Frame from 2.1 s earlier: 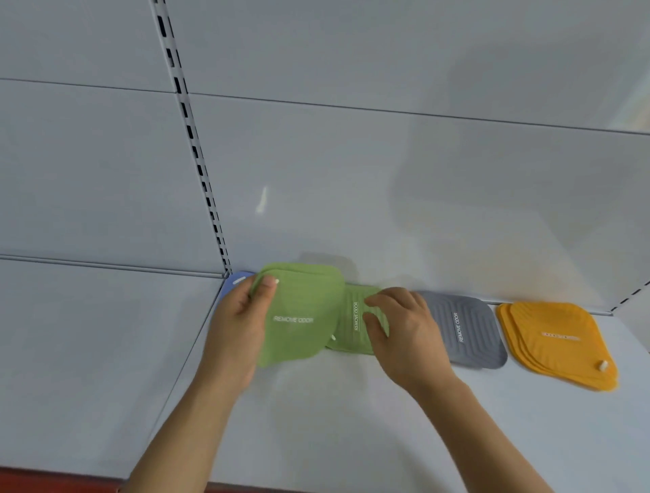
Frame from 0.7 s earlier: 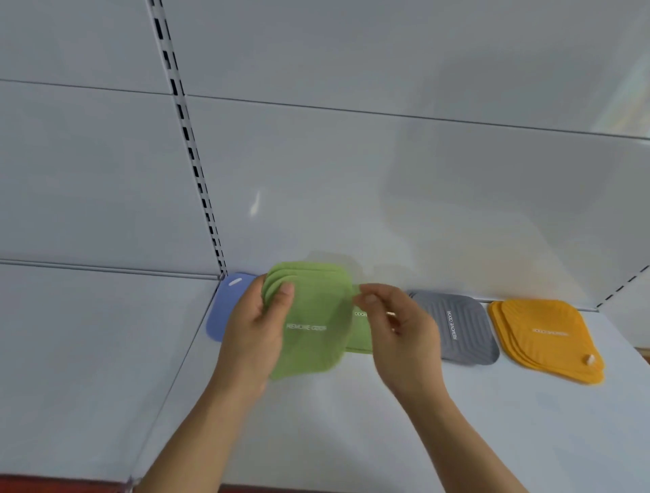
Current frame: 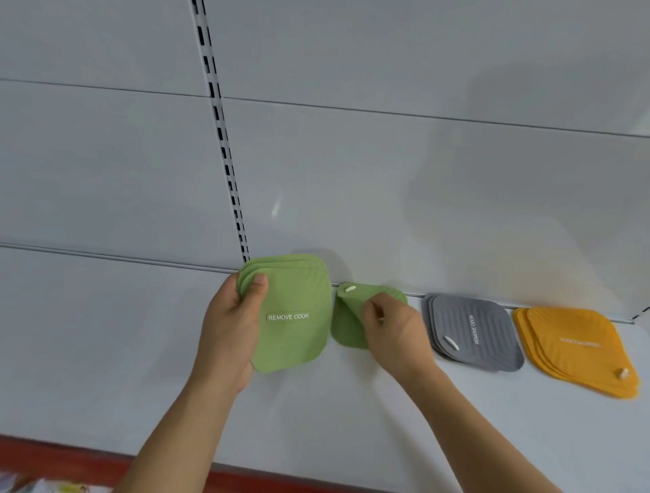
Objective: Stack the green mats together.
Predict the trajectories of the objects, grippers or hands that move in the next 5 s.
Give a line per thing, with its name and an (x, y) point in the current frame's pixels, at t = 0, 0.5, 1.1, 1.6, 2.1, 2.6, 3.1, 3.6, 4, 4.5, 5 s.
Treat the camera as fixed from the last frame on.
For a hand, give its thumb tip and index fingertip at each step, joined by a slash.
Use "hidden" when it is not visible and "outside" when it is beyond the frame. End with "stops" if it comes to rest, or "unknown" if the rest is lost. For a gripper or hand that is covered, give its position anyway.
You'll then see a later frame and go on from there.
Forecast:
stack of green mats: (287, 312) (326, 312) (323, 319) (306, 319) (307, 311) (357, 323) (375, 337) (386, 338) (380, 335) (385, 326) (385, 333)
green mat: (368, 307) (343, 309) hidden hidden hidden hidden hidden hidden hidden hidden hidden
green mat: (350, 331) (350, 331) (350, 331) (374, 317) (410, 271) (376, 345) hidden hidden hidden hidden hidden
left hand: (260, 275)/(271, 274) (298, 286)/(315, 284) (304, 291)/(310, 280) (289, 293)/(289, 278) (285, 284)/(288, 271) (345, 303)/(362, 292) (364, 330)/(359, 303) (357, 349)/(361, 323) (356, 339)/(358, 315) (356, 343)/(359, 321) (353, 346)/(352, 330)
right hand: (374, 308)/(375, 326) (330, 359)/(327, 359) (396, 313)/(397, 302) (395, 312)/(394, 292) (434, 277)/(427, 271) (374, 315)/(365, 297) (384, 344)/(393, 305) (393, 355)/(404, 337) (395, 357)/(400, 341) (400, 358)/(407, 330) (405, 370)/(407, 332)

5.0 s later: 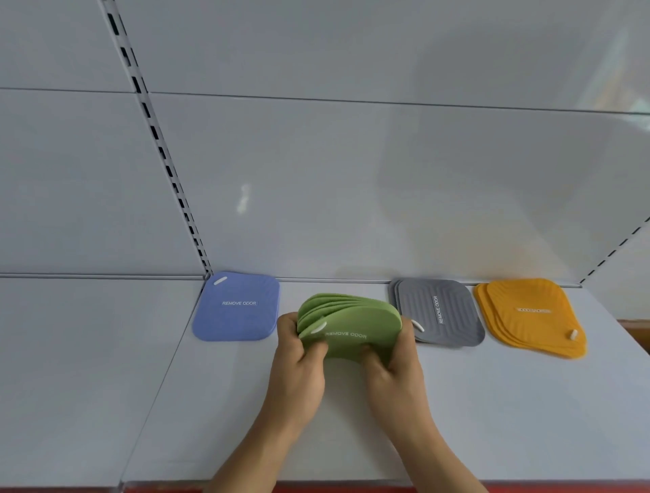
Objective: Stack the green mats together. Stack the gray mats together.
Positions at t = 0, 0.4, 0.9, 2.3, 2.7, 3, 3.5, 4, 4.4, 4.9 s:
stack of green mats: (349, 325) (348, 324) (342, 316) (331, 303) stops
stack of gray mats: (438, 312) (438, 312) (438, 312) (438, 312) (438, 312) (438, 312) (438, 312) (438, 312) (446, 310) (407, 320)
left hand: (320, 341)/(318, 326) (326, 339)/(323, 321) (310, 320)/(310, 319) (325, 340)/(316, 315) (321, 336)/(316, 315) (320, 336)/(315, 315) (373, 338)/(365, 330) (414, 335)/(404, 334) (432, 310)/(415, 341) (382, 298)/(378, 319)
right hand: (373, 358)/(371, 321) (372, 360)/(364, 328) (371, 340)/(367, 321) (343, 342)/(353, 325) (352, 341)/(354, 325) (352, 340)/(352, 323) (426, 349)/(431, 324) (451, 336)/(448, 342) (467, 316)/(470, 333) (477, 316)/(475, 308)

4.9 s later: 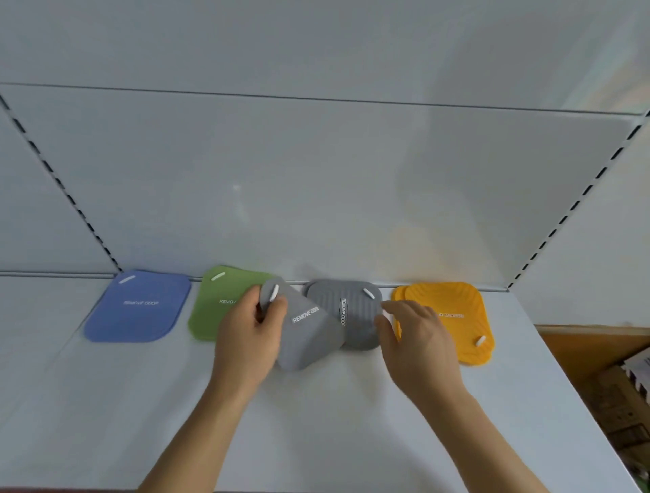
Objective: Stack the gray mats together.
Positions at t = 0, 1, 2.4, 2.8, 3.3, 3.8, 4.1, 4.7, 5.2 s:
stack of gray mats: (301, 323) (260, 283) (270, 317) (259, 315) (254, 297) (302, 336) (298, 333) (295, 329) (316, 335)
gray mat: (346, 313) (362, 296) hidden hidden hidden hidden hidden hidden hidden
gray mat: hidden (321, 310) (321, 310) (321, 310) (355, 297) (329, 323) (322, 320) (314, 335) (305, 342)
left hand: (277, 300)/(267, 322) (241, 256)/(252, 250) (244, 284)/(257, 281) (242, 284)/(255, 282) (228, 258)/(244, 267) (298, 285)/(318, 295) (282, 288)/(305, 296) (291, 283)/(307, 301) (300, 290)/(316, 290)
right hand: (384, 321)/(385, 311) (398, 280)/(380, 265) (361, 321)/(378, 307) (372, 308)/(371, 281) (392, 280)/(381, 277) (332, 303)/(335, 273) (348, 313)/(350, 291) (329, 309)/(316, 301) (314, 302)/(322, 298)

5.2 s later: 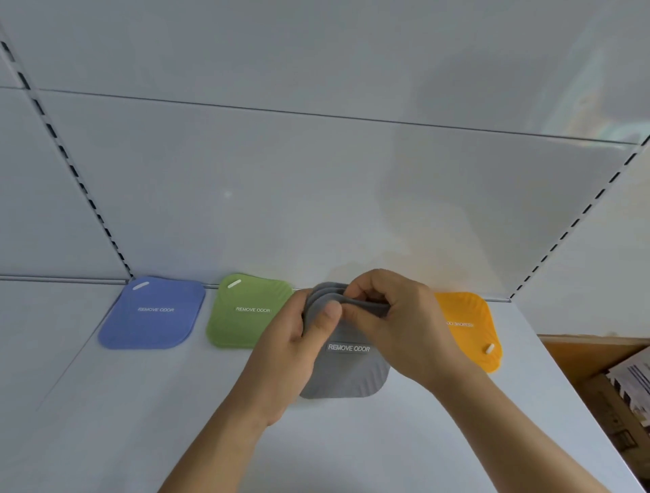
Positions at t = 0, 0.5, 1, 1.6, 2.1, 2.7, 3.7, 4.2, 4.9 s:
stack of gray mats: (344, 343) (304, 334) (296, 334) (313, 305) (328, 316) (287, 319) (282, 325) (349, 330) (357, 359)
gray mat: (373, 329) (373, 329) (354, 316) hidden (339, 296) hidden hidden hidden hidden
gray mat: hidden hidden hidden hidden hidden (358, 324) (383, 296) (353, 332) hidden
left hand: (333, 298)/(345, 298) (286, 298)/(291, 288) (280, 297)/(285, 288) (304, 272)/(311, 270) (301, 284)/(324, 282) (268, 282)/(274, 269) (264, 288)/(271, 280) (313, 296)/(334, 286) (345, 348)/(342, 323)
right hand: (341, 310)/(351, 306) (374, 315)/(382, 304) (384, 313)/(382, 311) (370, 299)/(347, 290) (340, 296)/(335, 288) (359, 307)/(363, 278) (386, 281)/(381, 284) (366, 310)/(368, 309) (374, 359)/(385, 343)

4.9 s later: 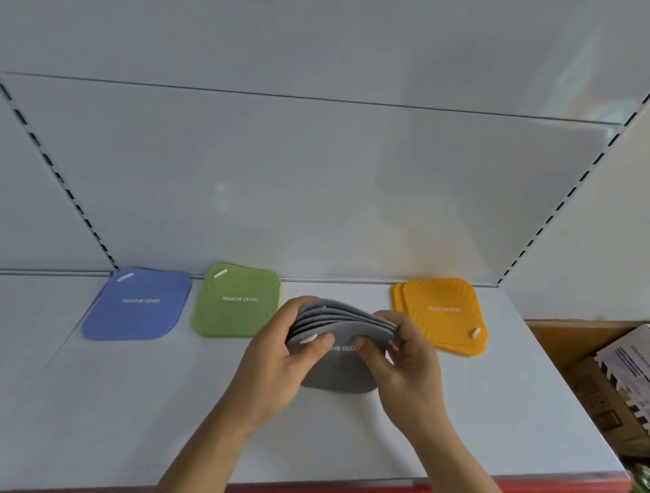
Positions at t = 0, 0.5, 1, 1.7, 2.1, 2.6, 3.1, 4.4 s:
stack of gray mats: (341, 345) (341, 327) (347, 330) (342, 324) (348, 326) (344, 318) (333, 303) (333, 304)
left hand: (329, 334)/(325, 309) (321, 330)/(319, 307) (320, 334)/(326, 321) (324, 326)/(317, 311) (321, 334)/(325, 323) (311, 325)/(313, 320) (310, 303)/(301, 271) (328, 341)/(324, 324)
right hand: (359, 345)/(368, 329) (357, 336)/(372, 320) (357, 344)/(368, 320) (364, 352)/(367, 325) (365, 351)/(370, 324) (371, 339)/(372, 328) (360, 312)/(359, 295) (349, 339)/(350, 314)

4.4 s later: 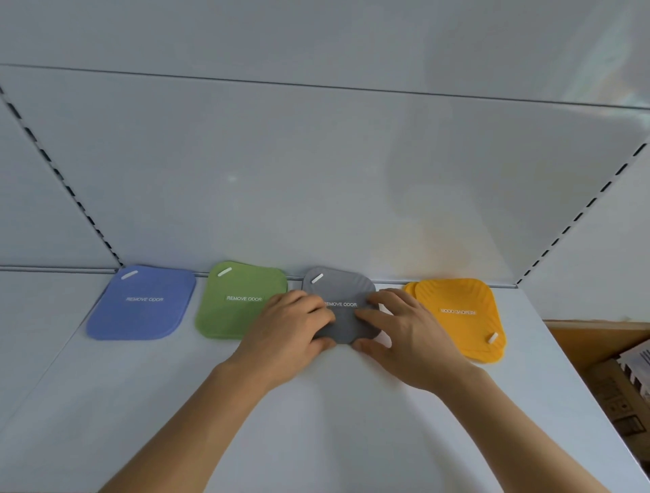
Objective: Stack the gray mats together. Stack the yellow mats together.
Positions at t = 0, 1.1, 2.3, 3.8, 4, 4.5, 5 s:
stack of yellow mats: (458, 317) (458, 317) (501, 327) (466, 330) (462, 338) (420, 331) (390, 318)
yellow mat: hidden hidden hidden hidden hidden (453, 319) (470, 300)
left hand: (335, 344)/(331, 326) (342, 333)/(330, 323) (495, 322)/(480, 277) (448, 317)/(458, 301) (446, 316)/(453, 305) (404, 306)/(418, 299) (370, 292)/(378, 273)
right hand: (357, 342)/(358, 315) (379, 339)/(393, 323) (525, 320)/(515, 306) (497, 310)/(490, 294) (485, 316)/(481, 302) (482, 310)/(495, 307) (502, 292)/(501, 284)

